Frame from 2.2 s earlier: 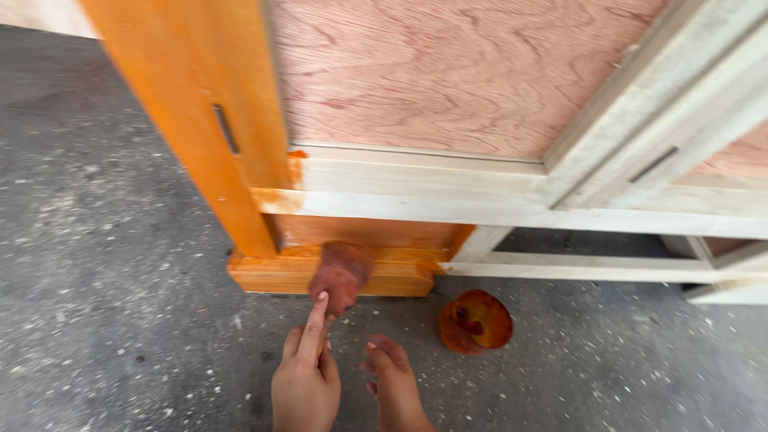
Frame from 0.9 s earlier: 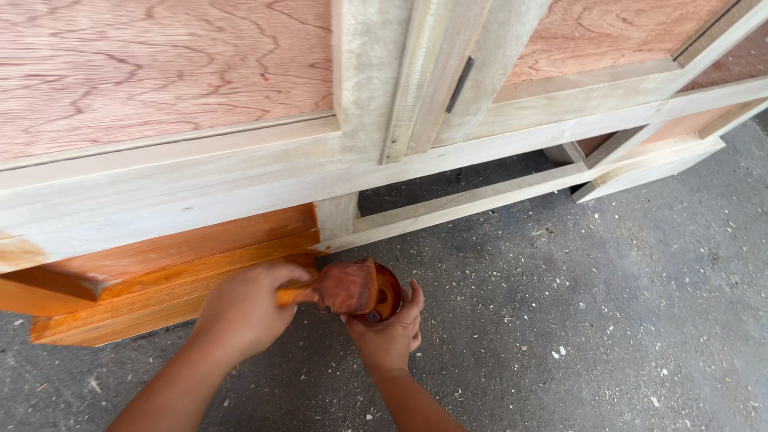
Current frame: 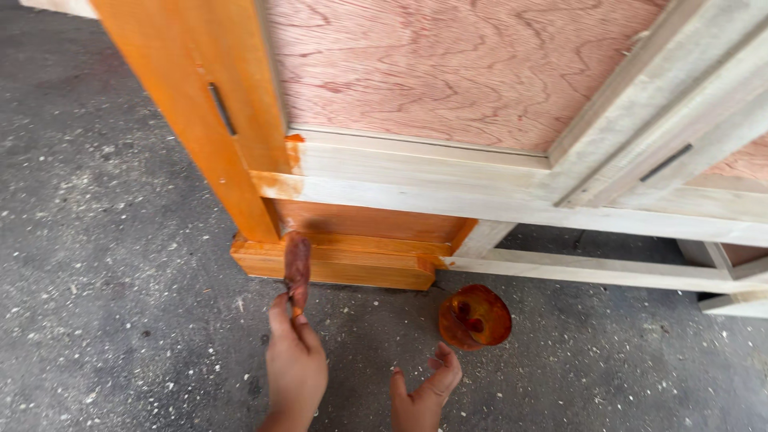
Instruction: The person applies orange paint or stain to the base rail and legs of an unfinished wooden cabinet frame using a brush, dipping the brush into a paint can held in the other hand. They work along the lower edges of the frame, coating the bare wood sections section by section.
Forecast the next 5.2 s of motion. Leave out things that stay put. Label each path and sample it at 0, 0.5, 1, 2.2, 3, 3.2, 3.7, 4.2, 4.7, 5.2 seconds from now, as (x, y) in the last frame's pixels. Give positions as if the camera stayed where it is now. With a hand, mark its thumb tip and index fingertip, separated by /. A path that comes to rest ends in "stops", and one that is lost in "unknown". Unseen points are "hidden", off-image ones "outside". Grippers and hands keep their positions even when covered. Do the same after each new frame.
cloth-wrapped brush with orange handle: (296, 270) (309, 243) (330, 232) (326, 247) (393, 248) (448, 257) (362, 263) (278, 275) (373, 276) (312, 229)
left hand: (302, 319)/(285, 294) (324, 283)/(307, 266) (356, 258)/(341, 245) (349, 270)/(342, 263) (416, 272)/(411, 266) (449, 278)/(453, 277) (382, 288)/(378, 280) (292, 296)/(294, 293) (387, 294)/(386, 289) (337, 260)/(328, 252)
right hand: (400, 373)/(447, 348) (415, 364)/(460, 335) (421, 345)/(469, 313) (423, 348)/(463, 319) (428, 349)/(464, 324) (427, 347)/(464, 323) (433, 352)/(470, 329) (425, 349)/(460, 327) (432, 353)/(468, 330) (428, 354)/(464, 333)

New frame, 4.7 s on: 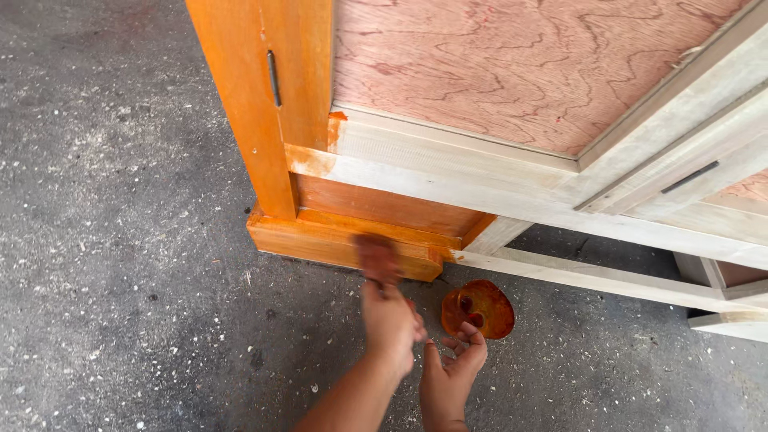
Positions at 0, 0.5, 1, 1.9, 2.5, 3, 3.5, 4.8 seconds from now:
cloth-wrapped brush with orange handle: (379, 264) (324, 211) (390, 231) (354, 227) (453, 315) (438, 303) (393, 248) (390, 235)
round can of orange stain: (478, 311) (478, 311) (478, 311) (480, 313) (468, 327) (462, 319) (452, 301) (483, 327)
left hand: (392, 282)/(391, 278) (345, 244)/(337, 235) (380, 265)/(373, 249) (355, 248)/(347, 225) (433, 327)/(433, 317) (421, 321)/(420, 309) (366, 267)/(373, 267) (373, 260)/(371, 246)
right hand: (429, 344)/(465, 325) (424, 345)/(461, 328) (424, 345)/(462, 329) (439, 330)/(514, 320) (413, 337)/(464, 306) (408, 328)/(459, 300) (410, 320)/(466, 289) (443, 344)/(500, 322)

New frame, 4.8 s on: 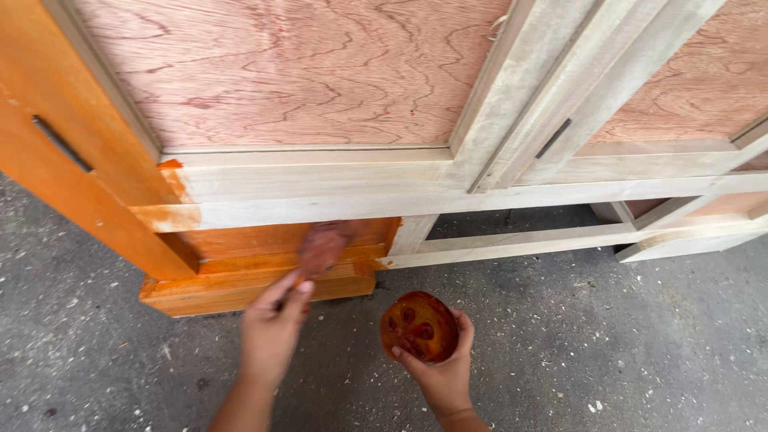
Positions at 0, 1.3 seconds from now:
cloth-wrapped brush with orange handle: (318, 256) (190, 277)
round can of orange stain: (419, 328) (392, 333)
left hand: (305, 286)/(302, 271) (222, 325)/(196, 306)
right hand: (397, 350)/(448, 309) (373, 357)/(421, 313)

